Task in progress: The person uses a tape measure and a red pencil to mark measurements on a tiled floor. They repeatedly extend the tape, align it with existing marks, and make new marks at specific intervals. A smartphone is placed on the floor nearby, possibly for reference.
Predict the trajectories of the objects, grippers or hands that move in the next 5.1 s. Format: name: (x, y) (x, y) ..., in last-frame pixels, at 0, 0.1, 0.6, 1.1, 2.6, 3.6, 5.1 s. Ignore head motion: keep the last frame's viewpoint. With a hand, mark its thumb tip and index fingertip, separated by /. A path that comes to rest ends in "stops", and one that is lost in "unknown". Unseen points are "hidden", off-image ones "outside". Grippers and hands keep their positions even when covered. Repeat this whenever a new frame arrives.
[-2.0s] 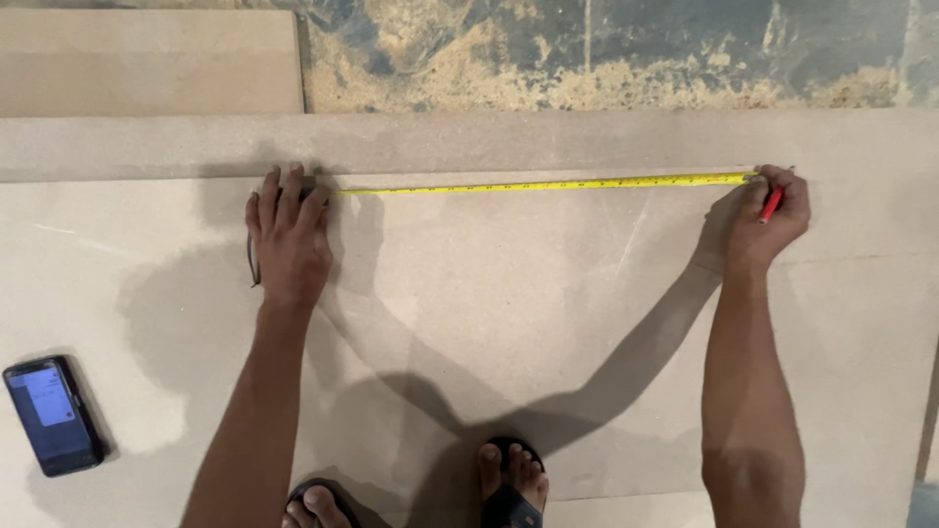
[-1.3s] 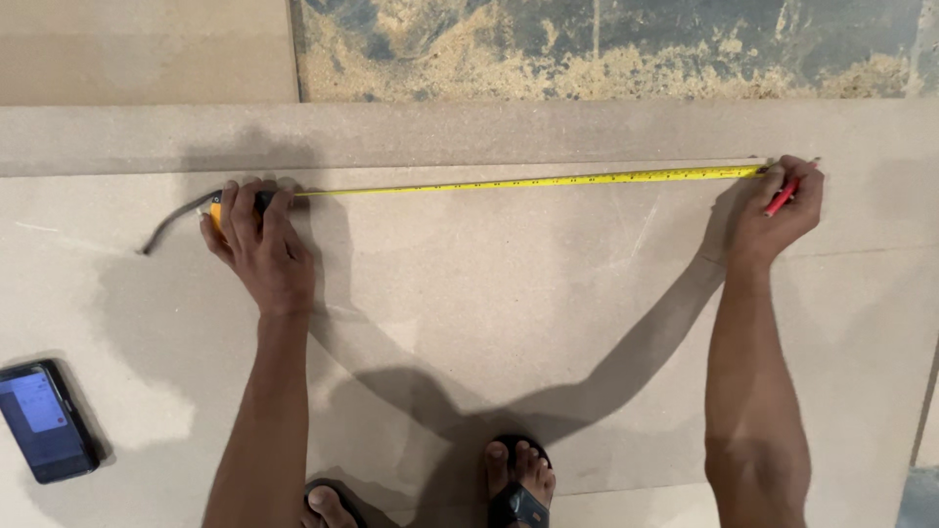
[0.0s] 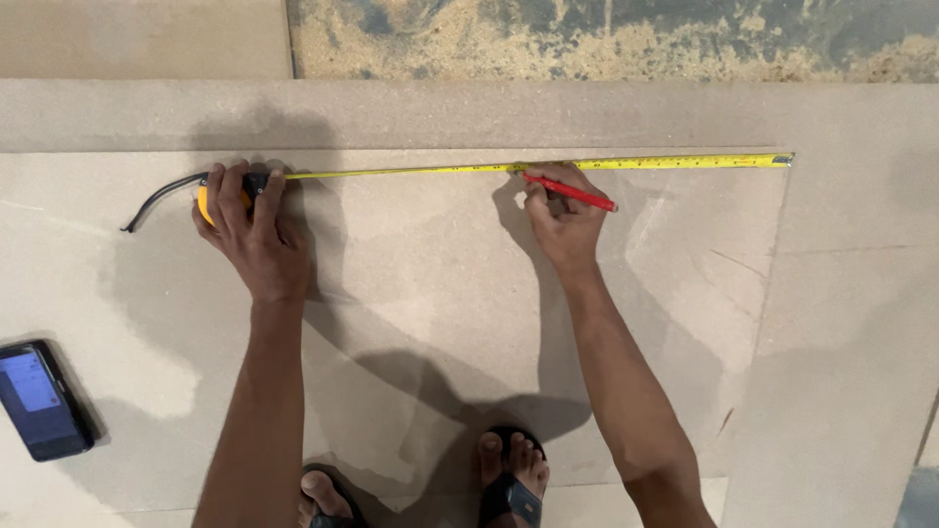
yellow and black tape measure: (233, 197) (234, 199) (236, 195) (243, 196) (288, 190) stops
red pencil: (571, 192) (565, 195) (558, 191) (552, 182) (538, 181) stops
left hand: (274, 211)/(283, 178) (274, 211)/(283, 176) (272, 211)/(281, 171) (279, 197)/(283, 171) (323, 202)/(335, 163) stops
right hand: (533, 188)/(533, 173) (531, 189)/(530, 175) (527, 186)/(526, 170) (518, 184)/(514, 170) (505, 176)/(503, 162) stops

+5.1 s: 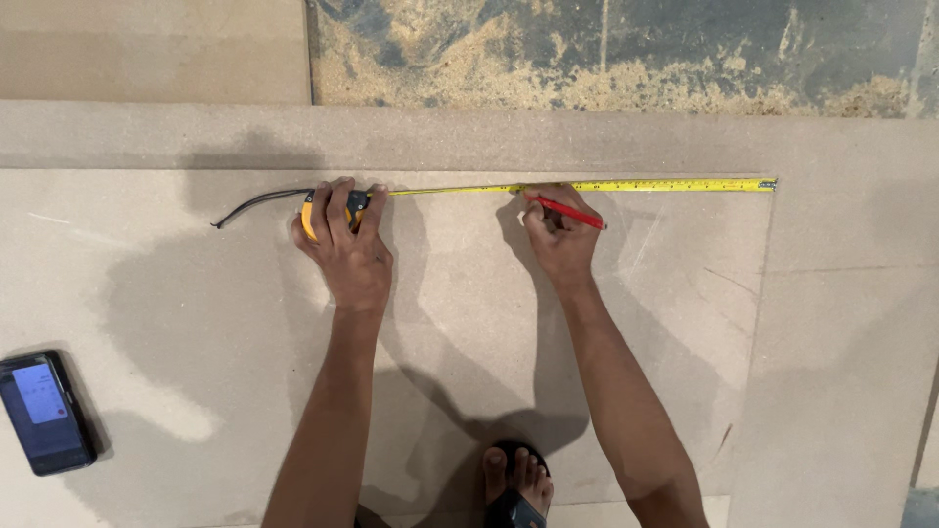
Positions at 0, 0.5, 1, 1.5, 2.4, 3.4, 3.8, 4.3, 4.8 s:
yellow and black tape measure: (335, 213) (335, 212) (336, 210) (338, 210) (335, 206) (87, 244) (181, 236) stops
red pencil: (566, 211) (571, 208) (557, 211) (555, 209) (556, 209) (572, 218) (597, 202) (604, 209) (596, 201)
left hand: (365, 221)/(382, 191) (365, 223)/(381, 190) (367, 218)/(384, 187) (368, 218)/(385, 187) (366, 216)/(383, 186) (123, 248)/(128, 213) (292, 211)/(294, 193) (275, 209)/(284, 196) (273, 207)/(283, 195)
right hand: (536, 207)/(533, 196) (537, 209)/(535, 197) (524, 205)/(522, 192) (523, 207)/(520, 195) (526, 210)/(519, 201) (566, 214)/(561, 197) (586, 194)/(587, 180) (595, 198)/(594, 185) (582, 189)/(583, 177)

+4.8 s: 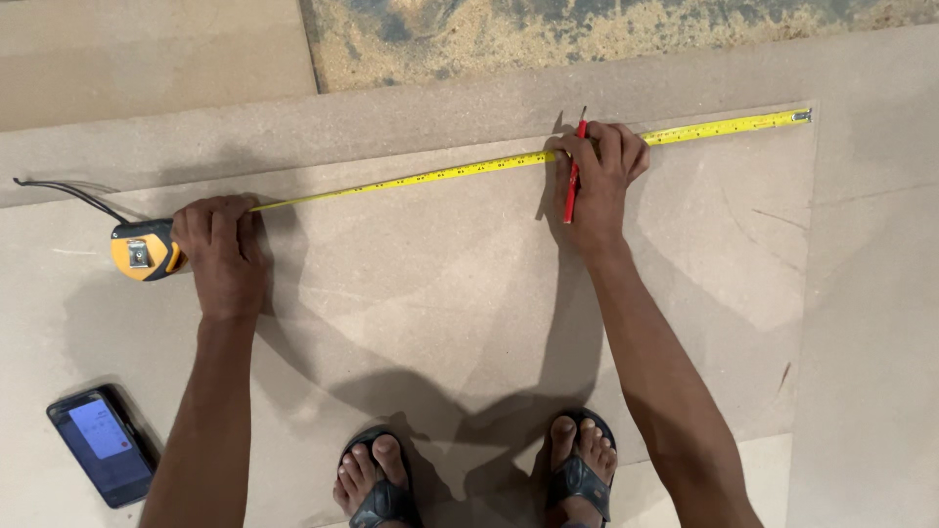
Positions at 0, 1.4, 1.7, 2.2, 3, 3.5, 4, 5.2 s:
yellow and black tape measure: (145, 251) (143, 244) (142, 244) (140, 246) (140, 247) (139, 247) (141, 269) (70, 270)
red pencil: (575, 170) (573, 178) (573, 178) (574, 178) (570, 177) (570, 169) (566, 192) (399, 192)
left hand: (246, 216)/(252, 203) (233, 213)/(244, 200) (233, 211)/(243, 200) (234, 212)/(243, 200) (240, 208)/(245, 199) (240, 206)/(245, 197) (254, 222)/(256, 206) (194, 226)/(185, 211)
right hand: (559, 159)/(556, 146) (560, 163)/(561, 152) (559, 165)/(560, 154) (559, 162)/(559, 153) (556, 162)/(556, 151) (555, 159)/(555, 144) (553, 194)/(532, 170) (383, 191)/(371, 185)

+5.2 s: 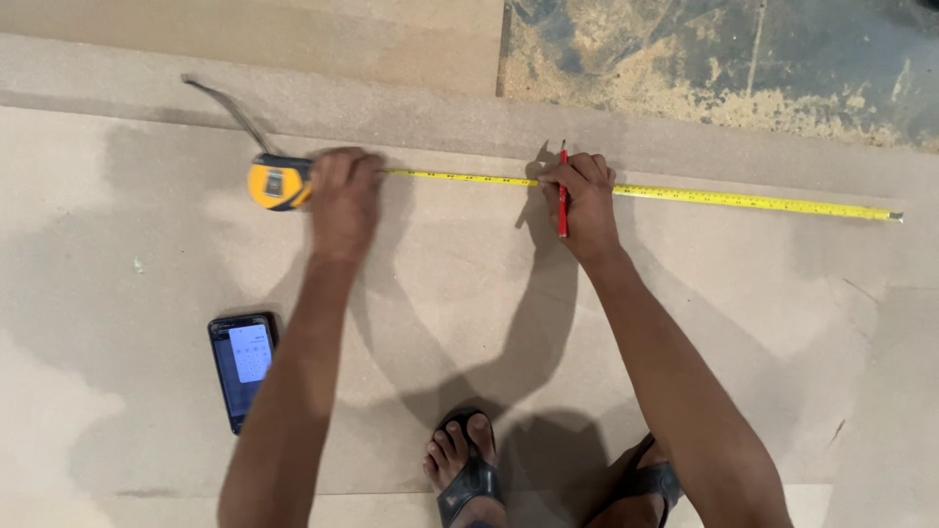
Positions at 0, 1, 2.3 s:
yellow and black tape measure: (279, 182) (254, 186) (337, 170)
red pencil: (563, 191) (556, 197) (717, 214)
left hand: (379, 175)/(380, 160) (386, 185)/(394, 172) (343, 184)/(358, 183)
right hand: (546, 187)/(544, 179) (544, 190)/(538, 172) (696, 206)/(705, 188)

